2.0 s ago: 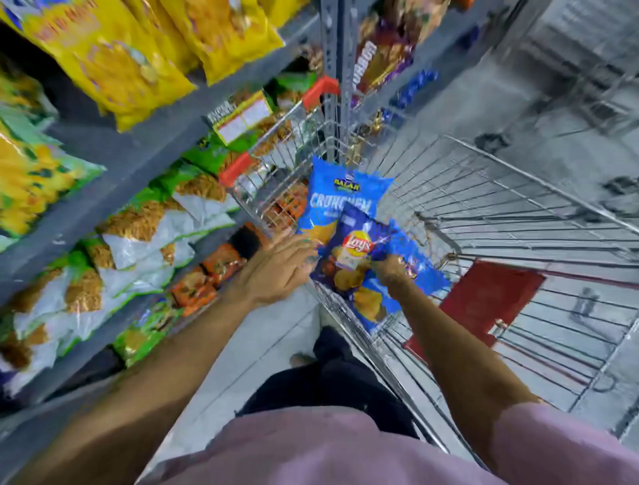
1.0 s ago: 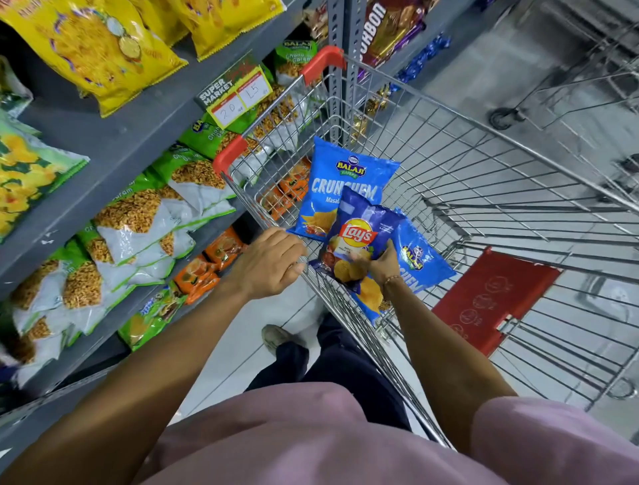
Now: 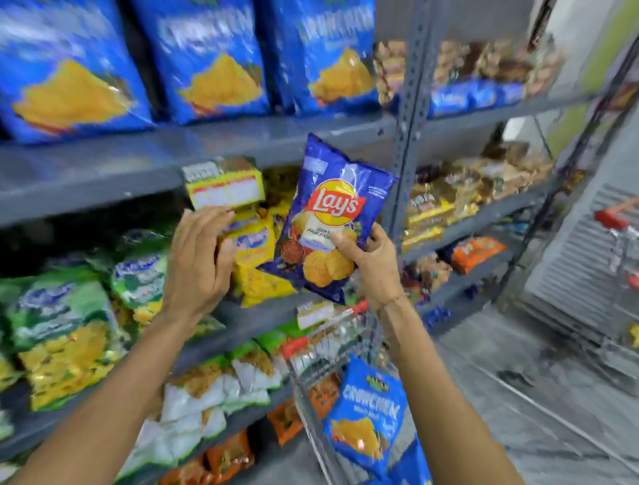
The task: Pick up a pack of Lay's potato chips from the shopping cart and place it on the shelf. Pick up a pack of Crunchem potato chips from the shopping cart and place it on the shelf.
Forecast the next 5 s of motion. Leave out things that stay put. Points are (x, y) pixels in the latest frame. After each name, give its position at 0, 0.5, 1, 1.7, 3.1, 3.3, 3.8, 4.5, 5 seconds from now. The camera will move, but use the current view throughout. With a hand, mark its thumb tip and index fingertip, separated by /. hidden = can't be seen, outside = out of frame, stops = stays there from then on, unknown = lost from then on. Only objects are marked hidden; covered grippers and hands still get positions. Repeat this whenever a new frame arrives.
dark blue Lay's chips pack: (330, 218) outside outside outside stops
blue Balaji Crunchem chips pack: (366, 414) hidden hidden hidden (369, 404) (369, 402) (396, 321) (194, 62) (86, 45)
left hand: (226, 237)/(230, 216) outside outside outside (362, 390)/(343, 399) (354, 397)/(347, 399) (362, 328)/(359, 322) (120, 56)/(121, 94) (14, 34)/(32, 69)
right hand: (333, 241)/(341, 224) outside outside outside (375, 418)/(391, 422) (374, 421)/(390, 421) (400, 348)/(420, 335) (241, 88)/(257, 82) (113, 54)/(167, 45)

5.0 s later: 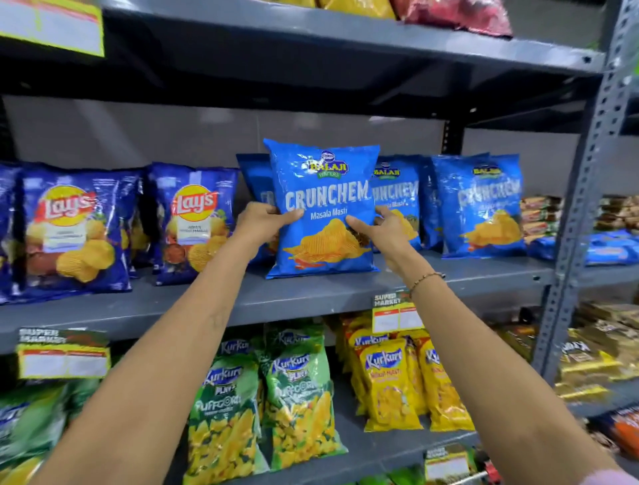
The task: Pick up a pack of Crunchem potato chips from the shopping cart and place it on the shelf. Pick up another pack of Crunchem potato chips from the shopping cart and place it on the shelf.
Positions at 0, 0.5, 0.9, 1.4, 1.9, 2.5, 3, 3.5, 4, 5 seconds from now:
blue Balaji Crunchem chips pack: outside outside outside outside outside outside outside (548, 296) (446, 205) (421, 218)
left hand: (308, 210)/(294, 222) (300, 223)/(268, 214) (441, 337)/(434, 341) outside outside outside outside (546, 307)/(497, 288) (444, 203)/(412, 216) (410, 226)/(377, 202)
right hand: (348, 217)/(371, 208) (358, 218)/(375, 212) (462, 349)/(464, 347) outside outside outside outside (589, 331)/(586, 321) (483, 199)/(489, 205) (447, 213)/(468, 207)

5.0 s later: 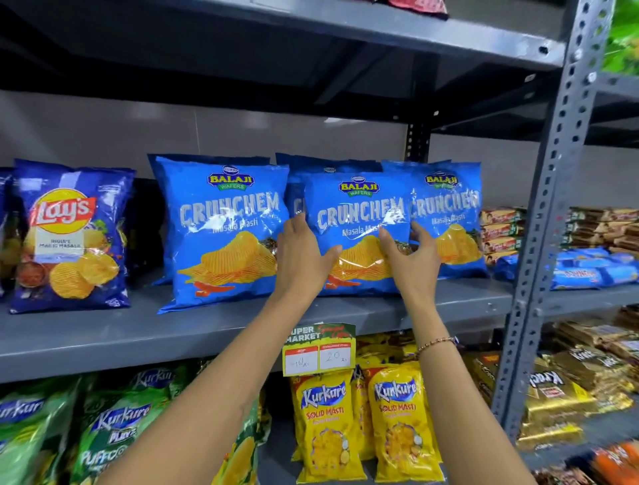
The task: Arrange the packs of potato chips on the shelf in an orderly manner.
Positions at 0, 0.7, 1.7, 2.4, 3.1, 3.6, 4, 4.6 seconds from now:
dark blue Lay's chips pack: (70, 237) (70, 237) (51, 233) (41, 234) stops
blue Balaji Crunchem chips pack: (225, 232) (225, 232) (225, 232) (226, 229) (202, 220) (203, 219) (198, 222) (198, 222)
left hand: (339, 243)/(304, 214) (90, 247)/(69, 230) (21, 297)/outside (213, 266)/(190, 250) (176, 292)/(172, 255) (165, 292)/(130, 262) (279, 266)/(270, 246) (335, 278)/(316, 261)
right hand: (383, 228)/(413, 221) (123, 265)/(135, 256) (48, 300)/(99, 274) (263, 261)/(293, 246) (213, 277)/(247, 265) (219, 277)/(262, 251) (361, 228)/(367, 219) (379, 272)/(401, 263)

